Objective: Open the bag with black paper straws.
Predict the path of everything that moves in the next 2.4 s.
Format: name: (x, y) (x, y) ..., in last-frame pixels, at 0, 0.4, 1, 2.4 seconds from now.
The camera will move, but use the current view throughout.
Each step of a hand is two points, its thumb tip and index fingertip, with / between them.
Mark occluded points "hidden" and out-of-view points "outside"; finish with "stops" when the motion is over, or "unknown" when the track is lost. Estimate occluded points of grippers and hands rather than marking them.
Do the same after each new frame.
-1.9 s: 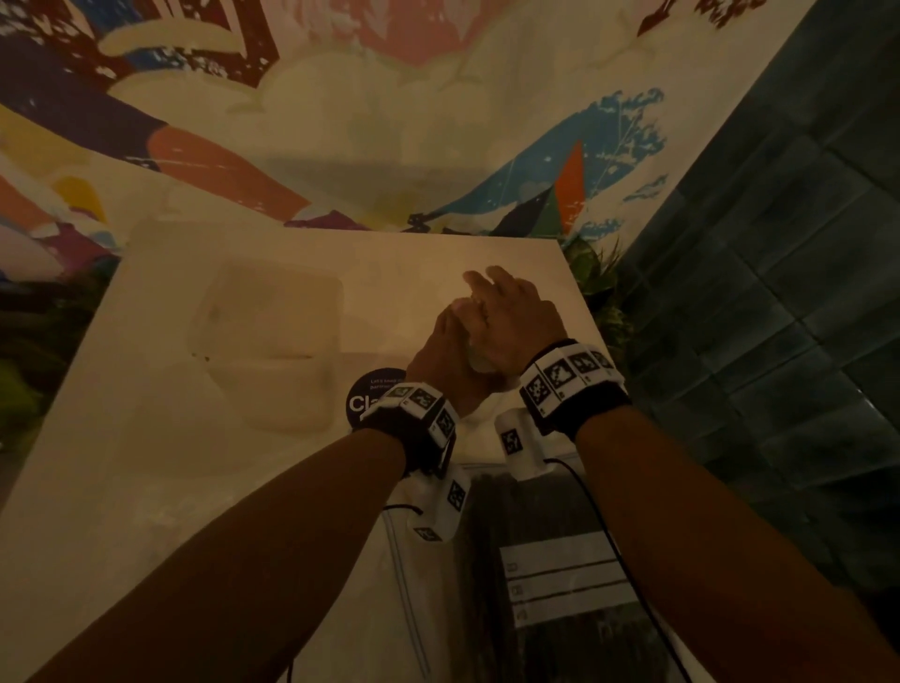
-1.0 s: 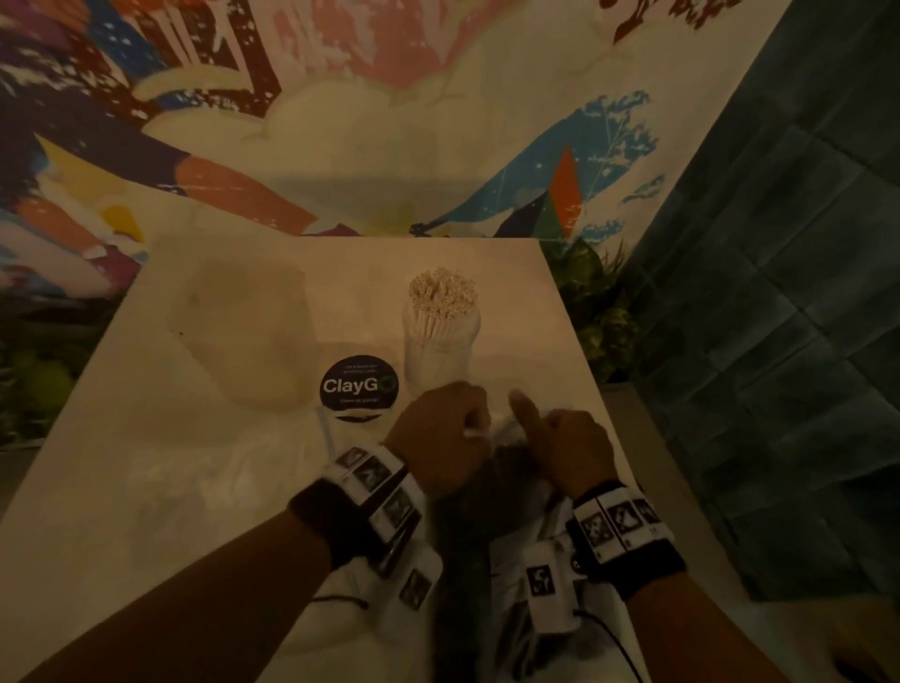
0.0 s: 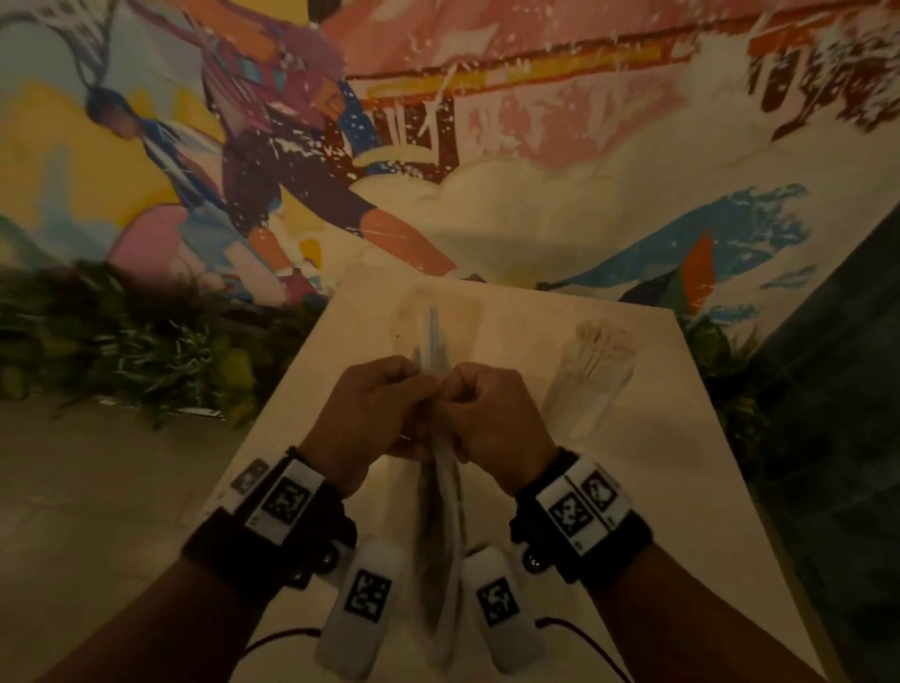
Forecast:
clear zip bag of black straws: (439, 493) (405, 491) (426, 477) (436, 473)
left hand: (443, 371)/(440, 396) (416, 387)/(415, 411) (443, 346)/(435, 362) (453, 380)/(451, 400)
right hand: (416, 403)/(445, 412) (407, 364)/(424, 383) (441, 365)/(435, 363) (445, 392)/(447, 393)

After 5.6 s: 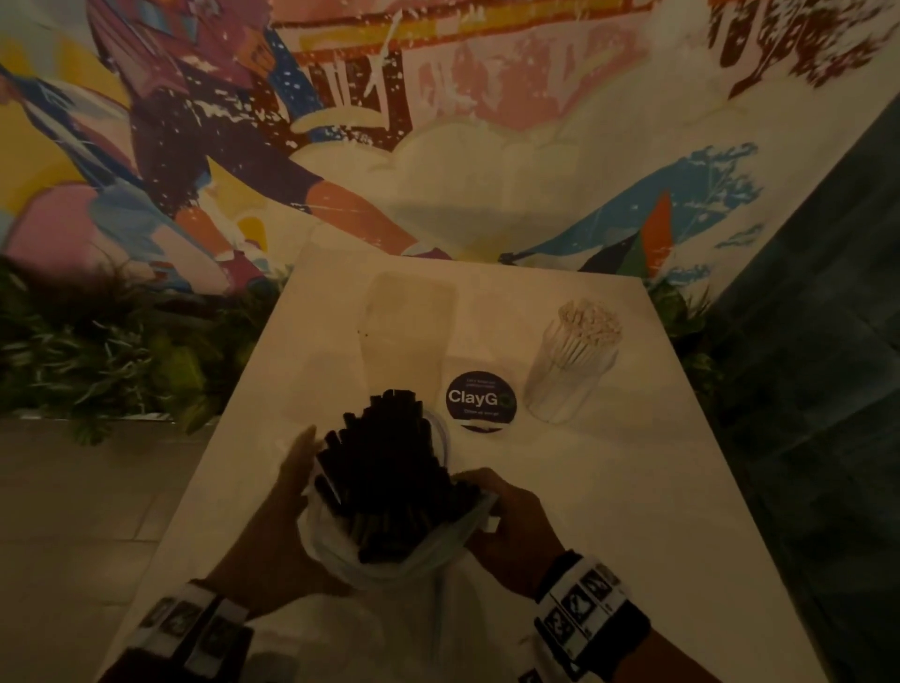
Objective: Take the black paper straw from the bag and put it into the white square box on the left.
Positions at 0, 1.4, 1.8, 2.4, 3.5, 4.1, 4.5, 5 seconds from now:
handful of black paper straws: hidden hidden (458, 475) (486, 463) (449, 254) (441, 296) (416, 309) (411, 313)
left hand: (367, 595)/(336, 438) (384, 543)/(367, 455) (362, 533)/(354, 473) (364, 539)/(366, 494) (359, 534)/(363, 509) (364, 540)/(362, 507) (360, 543)/(361, 508) (368, 547)/(357, 501)
right hand: (453, 518)/(447, 485) (422, 472)/(426, 460) (428, 481)/(439, 476) (457, 469)/(459, 460) (427, 234)/(441, 217) (416, 278)/(429, 275) (417, 294)/(427, 268) (459, 467)/(427, 371)

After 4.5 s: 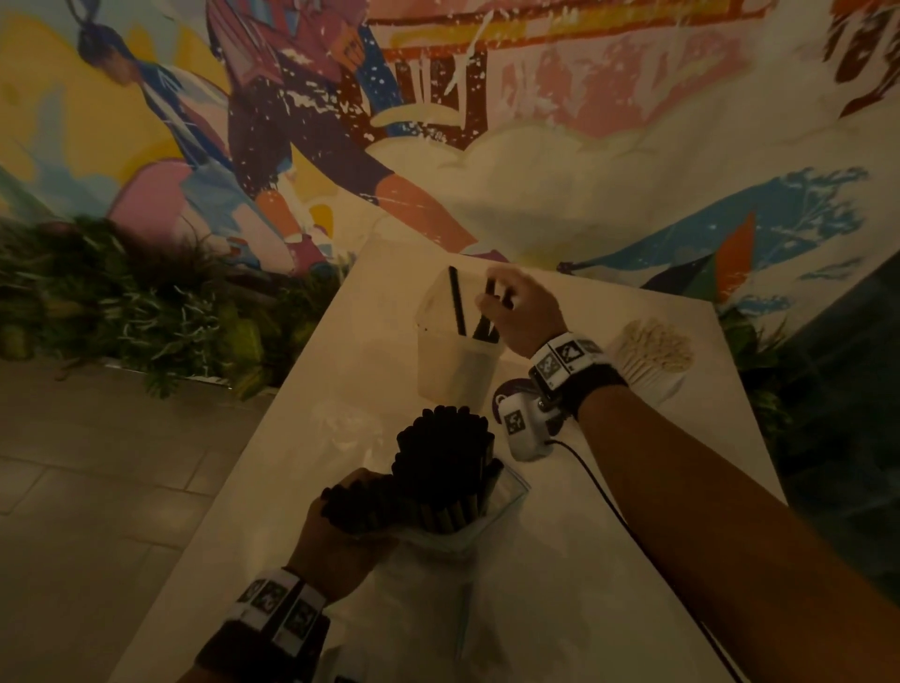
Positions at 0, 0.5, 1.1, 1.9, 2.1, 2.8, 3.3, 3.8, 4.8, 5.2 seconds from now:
handful of black paper straws: hidden hidden hidden (516, 466) (510, 474) (515, 473) (565, 427) (621, 218) (507, 301) (490, 313)
left hand: (401, 532)/(405, 498) (407, 538)/(403, 491) (439, 535)/(412, 423) (399, 501)/(379, 451) (398, 501)/(374, 456) (392, 499)/(372, 457) (397, 496)/(374, 455) (389, 493)/(368, 454) (387, 491)/(366, 456) (381, 489)/(361, 454)
right hand: (480, 295)/(492, 270) (507, 474)/(485, 373) (450, 477)/(451, 445) (487, 475)/(495, 463) (483, 481)/(488, 472) (483, 477)/(481, 477) (526, 440)/(535, 425) (577, 206)/(616, 174) (469, 283)/(485, 293) (476, 287)/(479, 273)

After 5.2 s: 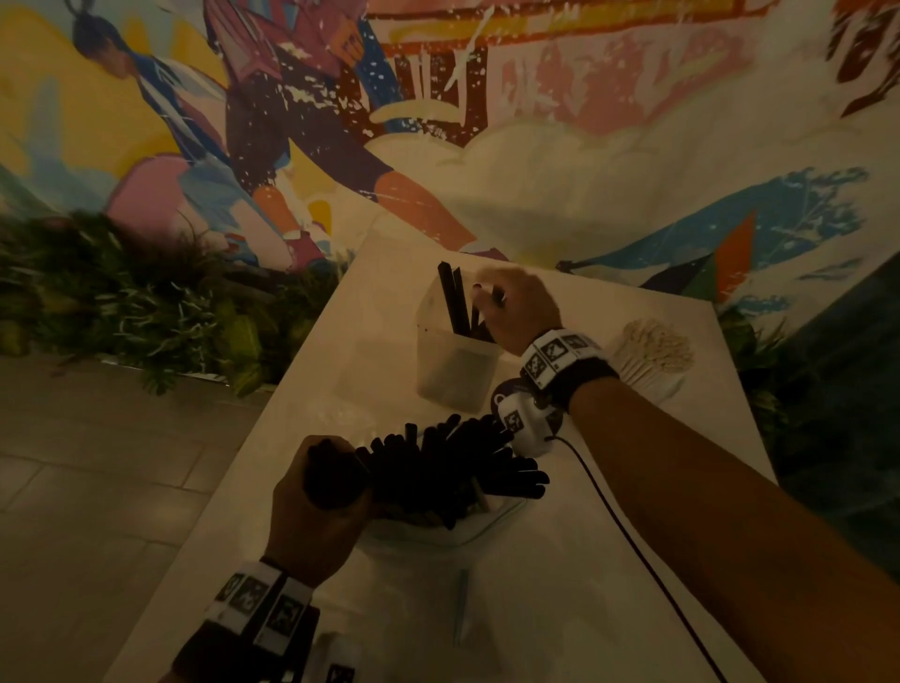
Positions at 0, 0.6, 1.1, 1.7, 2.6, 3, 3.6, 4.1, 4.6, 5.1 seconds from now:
clear zip bag of black straws: (436, 518) (432, 518) (429, 526) (411, 533) (408, 524) (407, 525) (409, 526) (416, 525) (414, 527) (412, 531)
handful of black paper straws: hidden hidden hidden hidden (483, 454) (481, 451) (484, 445) (514, 408) (560, 237) (499, 293)
left hand: (378, 490)/(359, 455) (382, 494)/(359, 451) (414, 520)/(384, 425) (394, 500)/(386, 436) (381, 505)/(363, 440) (378, 506)/(359, 441) (370, 507)/(359, 446) (373, 502)/(358, 441) (370, 504)/(353, 444) (372, 508)/(352, 448)
right hand: (476, 287)/(479, 272) (568, 352)/(567, 320) (461, 493)/(479, 406) (432, 475)/(441, 438) (428, 452)/(475, 439) (425, 443)/(471, 446) (417, 450)/(470, 450) (455, 378)/(497, 394) (546, 160)/(566, 189) (473, 253)/(498, 274)

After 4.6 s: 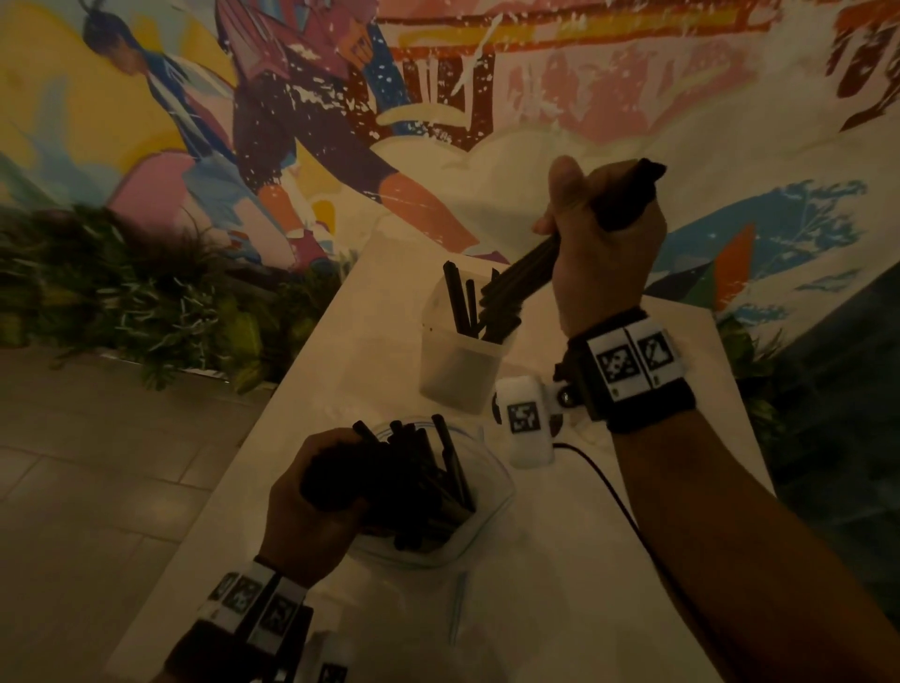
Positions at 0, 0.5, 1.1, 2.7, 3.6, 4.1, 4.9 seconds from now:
handful of black paper straws: (570, 239) (505, 294) (490, 304) hidden hidden hidden hidden
left hand: (376, 498)/(361, 437) (377, 501)/(359, 442) (373, 500)/(357, 443) (426, 570)/(418, 418) (392, 505)/(380, 452) (378, 504)/(370, 452) (379, 497)/(366, 450)
right hand: (558, 165)/(577, 193) (481, 255)/(504, 276) (475, 304)/(508, 274) (405, 502)/(417, 427) (435, 475)/(459, 458) (453, 462)/(457, 452) (468, 465)/(468, 482)

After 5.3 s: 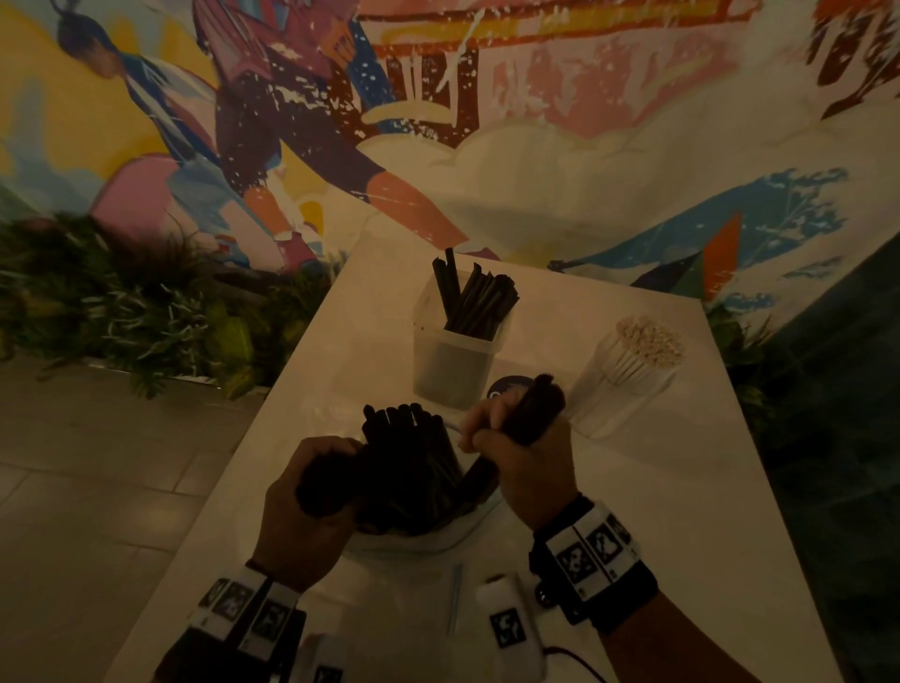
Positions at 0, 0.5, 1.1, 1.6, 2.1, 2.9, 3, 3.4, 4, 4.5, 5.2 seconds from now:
clear zip bag of black straws: (413, 515) (415, 516) (414, 518) (413, 519) (413, 521) (407, 519) (404, 518) (399, 523) (397, 526) (402, 526) (405, 524)
handful of black paper straws: (509, 439) (587, 260) (519, 283) (493, 298) hidden hidden hidden hidden hidden hidden hidden
handful of black paper straws: hidden hidden hidden hidden hidden hidden hidden (456, 480) (483, 462) (479, 470) (501, 453)
left hand: (370, 494)/(358, 453) (371, 496)/(356, 452) (370, 503)/(354, 456) (366, 503)/(353, 458) (369, 503)/(354, 457) (395, 535)/(366, 415) (398, 555)/(382, 421) (388, 536)/(376, 461) (377, 517)/(367, 458) (385, 520)/(372, 456) (378, 512)/(371, 454)
right hand: (477, 440)/(490, 435) (540, 255)/(572, 241) (494, 268)/(508, 257) (472, 303)/(510, 273) (462, 302)/(482, 262) (417, 536)/(449, 417) (410, 511)/(428, 417) (423, 485)/(437, 463) (426, 474)/(476, 458) (438, 476)/(447, 465) (469, 450)/(462, 449)

